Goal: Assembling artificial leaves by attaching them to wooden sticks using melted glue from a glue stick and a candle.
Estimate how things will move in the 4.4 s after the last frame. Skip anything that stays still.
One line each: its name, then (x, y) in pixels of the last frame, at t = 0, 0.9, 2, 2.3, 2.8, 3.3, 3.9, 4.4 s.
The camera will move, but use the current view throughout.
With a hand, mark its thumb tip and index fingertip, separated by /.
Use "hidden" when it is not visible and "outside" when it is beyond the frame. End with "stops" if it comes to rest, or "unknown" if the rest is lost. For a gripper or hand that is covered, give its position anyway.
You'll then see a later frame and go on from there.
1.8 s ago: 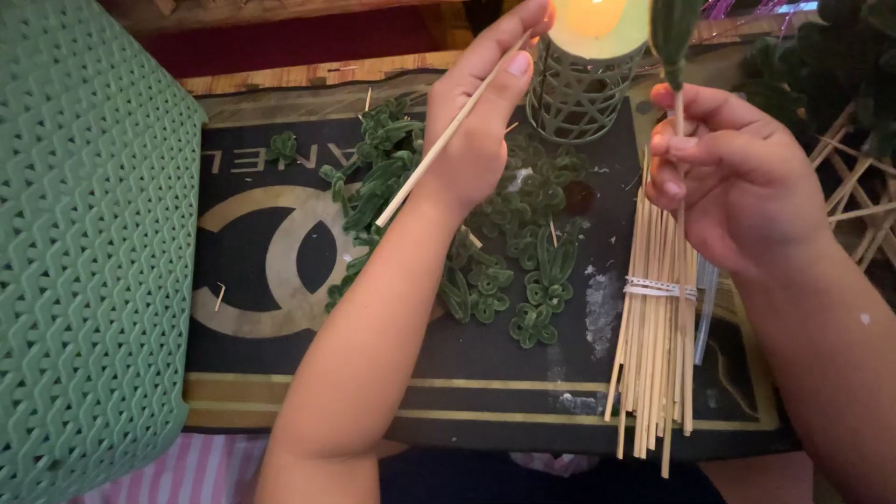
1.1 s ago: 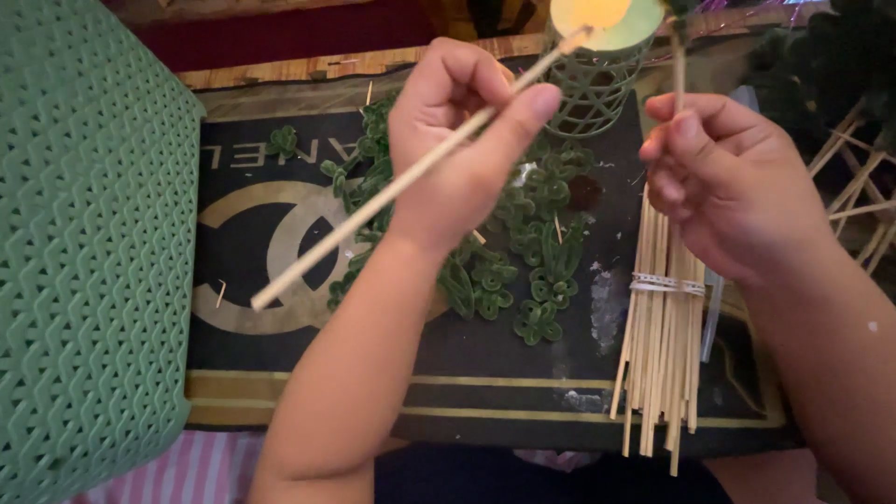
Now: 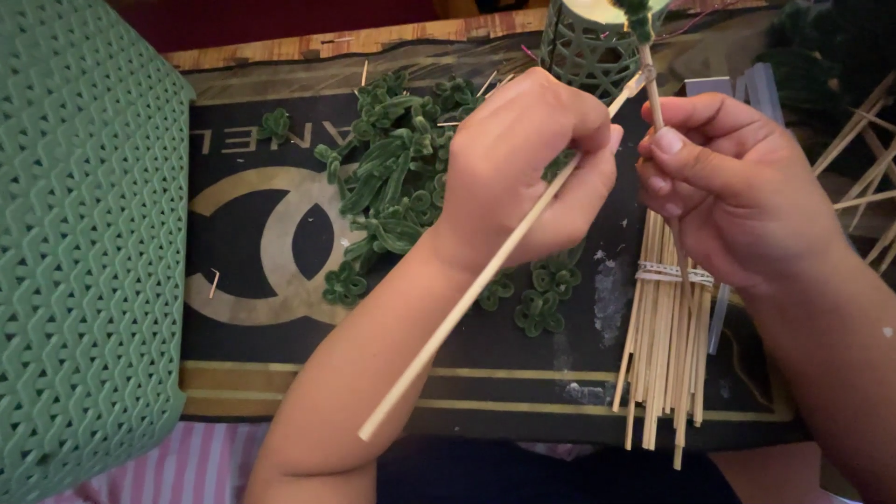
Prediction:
wooden skewer with glue-coated tip: (504, 255) (545, 277) (526, 261) (490, 198) (468, 163) (403, 155) (348, 157) (367, 185)
wooden stem stick topped with a green leaf: (661, 143) (661, 145) (661, 139) (664, 137) (672, 141) (676, 142) (644, 141) (637, 141)
left hand: (608, 126)/(593, 154) (615, 144)/(619, 174) (622, 141)/(602, 185) (621, 136)/(587, 146) (599, 125)/(562, 123) (531, 71)/(501, 77) (354, 102)/(375, 117) (380, 137)/(383, 131)
right hand: (658, 141)/(658, 119) (660, 137)/(670, 127) (664, 135)/(669, 124) (670, 129)/(657, 131) (678, 127)/(664, 140) (681, 136)/(671, 146) (642, 151)/(644, 138) (641, 157)/(635, 136)

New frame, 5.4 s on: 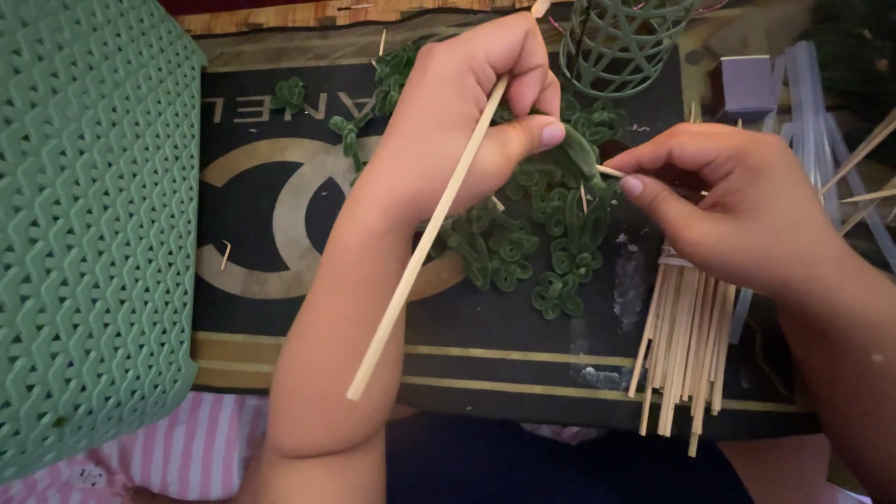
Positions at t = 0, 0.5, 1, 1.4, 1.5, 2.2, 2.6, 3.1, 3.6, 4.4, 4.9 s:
wooden skewer with glue-coated tip: (447, 199) (488, 207) (453, 192) (446, 135) (446, 164) (412, 165) (386, 165) (484, 111) (525, 84) (543, 71) (541, 71)
wooden stem stick topped with a green leaf: (616, 174) (635, 168) (625, 182) (623, 174) (624, 173) (637, 153) (712, 77) (774, 43) (799, 26) stops
green pipe-cleaner leaf: (580, 150) (595, 136) (586, 150) (580, 147) (583, 143) (606, 97) (729, 18) outside outside stops
left hand: (551, 137)/(508, 107) (570, 117)/(523, 94) (555, 129)/(503, 97) (550, 118)/(488, 87) (553, 116)/(489, 88) unknown
right hand: (625, 185)/(609, 170) (610, 184)/(634, 168) (609, 185)/(643, 185) (605, 178)/(638, 176) (605, 184)/(630, 170) (637, 161)/(641, 151) (712, 83)/(721, 81) (772, 34)/(790, 44) (800, 14)/(829, 26) (797, 16)/(822, 32) (795, 17)/(818, 31)

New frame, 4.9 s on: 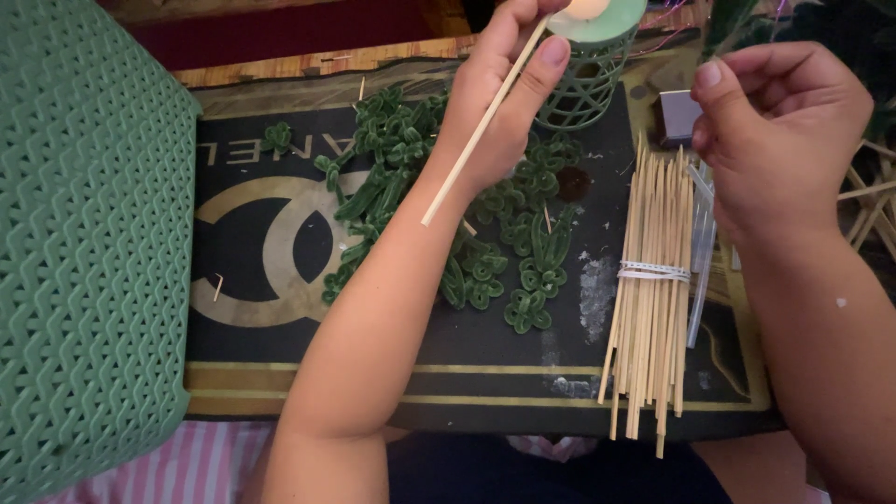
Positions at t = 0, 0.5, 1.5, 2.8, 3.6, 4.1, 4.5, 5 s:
wooden skewer with glue-coated tip: (489, 112) (488, 111) (487, 110) (515, 180) (525, 192) (539, 206) (546, 219) (548, 220)
wooden stem stick topped with a green leaf: (703, 70) (701, 71) (699, 72) (669, 92) (657, 98) stops
green pipe-cleaner leaf: (727, 20) (725, 21) (722, 22) (687, 38) (675, 43) (667, 46) stops
left hand: (555, 49)/outside (554, 47)/outside (550, 47)/outside (615, 111)/(612, 117) (618, 123)/(613, 133) (625, 126)/(613, 146) (620, 132)/(612, 151) (614, 135)/(608, 156)
right hand: (702, 59)/(721, 70) (699, 59)/(719, 70) (696, 62)/(715, 70) (661, 81)/(685, 90) (651, 93)/(675, 88) (644, 98)/(666, 95) stops

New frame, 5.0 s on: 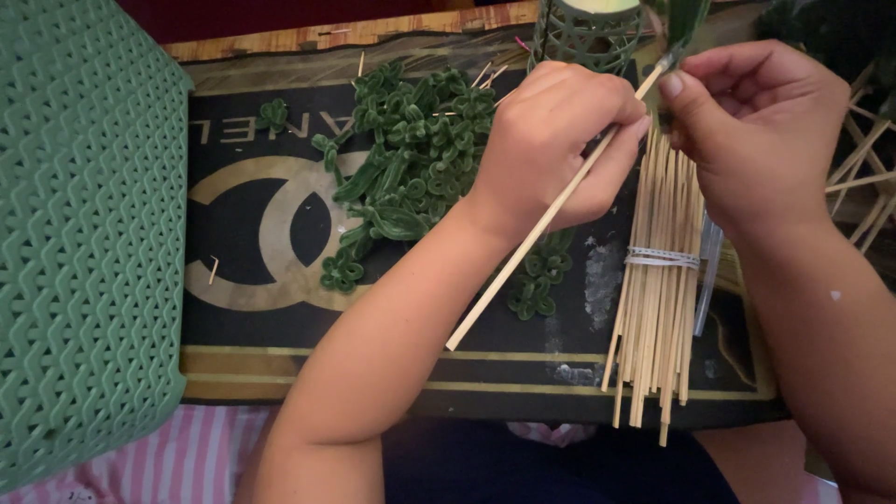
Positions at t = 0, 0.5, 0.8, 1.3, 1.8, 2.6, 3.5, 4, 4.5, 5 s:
wooden skewer with glue-coated tip: (559, 203) (555, 205) (554, 206) (560, 209) (273, 125) (422, 102) (378, 80) (498, 204) (455, 193) (460, 144)
wooden stem stick topped with a green leaf: (669, 77) (671, 79) (673, 78) (674, 83) (671, 94) (631, 123) (595, 113) (584, 182) (579, 175) (577, 174)
green pipe-cleaner leaf: (686, 21) (689, 25) (687, 26) (691, 29) (684, 30) (601, 78) (631, 70) (572, 143) (559, 131) (557, 133)
left hand: (632, 113)/(626, 135) (631, 116)/(626, 136) (632, 116)/(625, 136) (633, 122)/(622, 149) (356, 4)/(383, 10) (422, 93)/(417, 80) (484, 44)/(470, 61) (561, 162)/(527, 123) (514, 135)/(489, 119) (517, 110)/(484, 96)
right hand: (662, 72)/(683, 73) (664, 73)/(686, 70) (669, 72)/(686, 69) (673, 74)/(713, 78) (667, 92)/(709, 107) (692, 100)/(651, 119) (599, 150)/(641, 140) (575, 188)/(599, 176) (596, 186)/(613, 180) (578, 178)/(590, 174)

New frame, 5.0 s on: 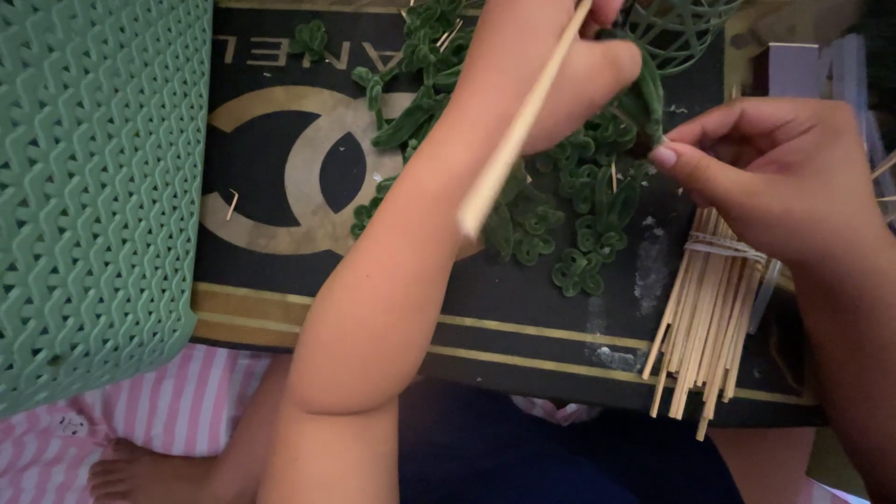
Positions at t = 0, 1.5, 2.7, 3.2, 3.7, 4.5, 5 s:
wooden skewer with glue-coated tip: (539, 91) (512, 61) (419, 79) (400, 67) (404, 91) (456, 87) (457, 103)
wooden stem stick topped with a green leaf: (662, 143) (700, 72) stops
green pipe-cleaner leaf: (648, 92) (701, 20) (720, 26) (717, 23) stops
left hand: (613, 58)/(585, 33) (490, 37)/(496, 24) (405, 63)/(413, 54) (438, 52)/(421, 35) (517, 17)/outside (422, 85)/(421, 61) (420, 93)/(423, 74)
right hand: (653, 149)/(667, 147) (711, 91)/(730, 91) stops

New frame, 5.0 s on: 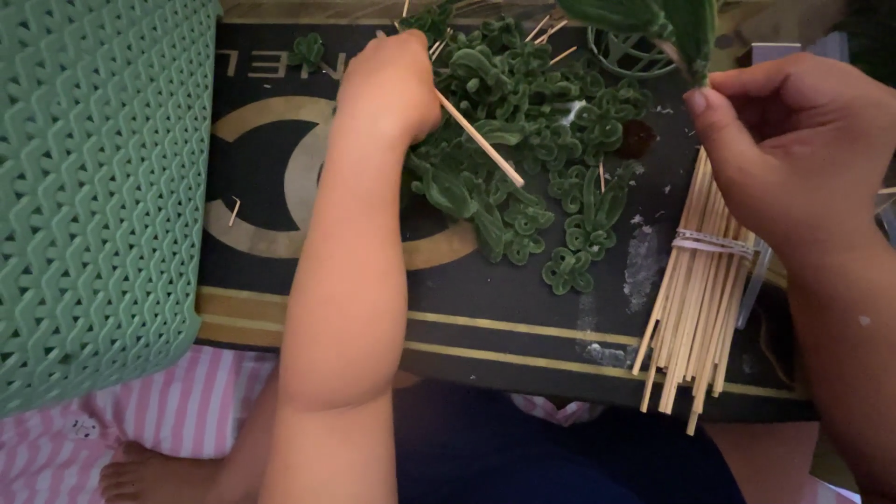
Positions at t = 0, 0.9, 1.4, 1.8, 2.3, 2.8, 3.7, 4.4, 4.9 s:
wooden skewer with glue-coated tip: (451, 109) (484, 152) (624, 154) (624, 147) (614, 153) (623, 160) (634, 169) (577, 187) (604, 157)
wooden stem stick topped with a green leaf: (689, 73) (681, 90) (706, 93) (694, 92) (696, 90) (704, 97) (710, 99) (657, 132) (731, 76)
green pipe-cleaner leaf: (692, 28) (666, 26) (679, 13) (674, 14) (677, 16) (685, 20) (719, 26) (650, 98) outside
green pipe-cleaner leaf: hidden (602, 64) (665, 61) (646, 66) (645, 64) (657, 65) (675, 89) (626, 132) outside
left hand: (414, 100)/(417, 82) (597, 76)/(525, 41) (665, 87)/(622, 39) (652, 86)/(617, 38) (640, 91)/(610, 45) (634, 99)/(624, 55) (646, 113)/(646, 73) (619, 103)/(602, 73) (719, 35)/(595, 45)
right hand: (694, 86)/(713, 88) (684, 97)/(696, 97) (680, 99)/(780, 57) (679, 103)/(720, 89) (682, 102)/(702, 89) (711, 100)/(704, 94) (706, 98)/(725, 87) (654, 136)/(669, 130) (732, 84)/(739, 78)

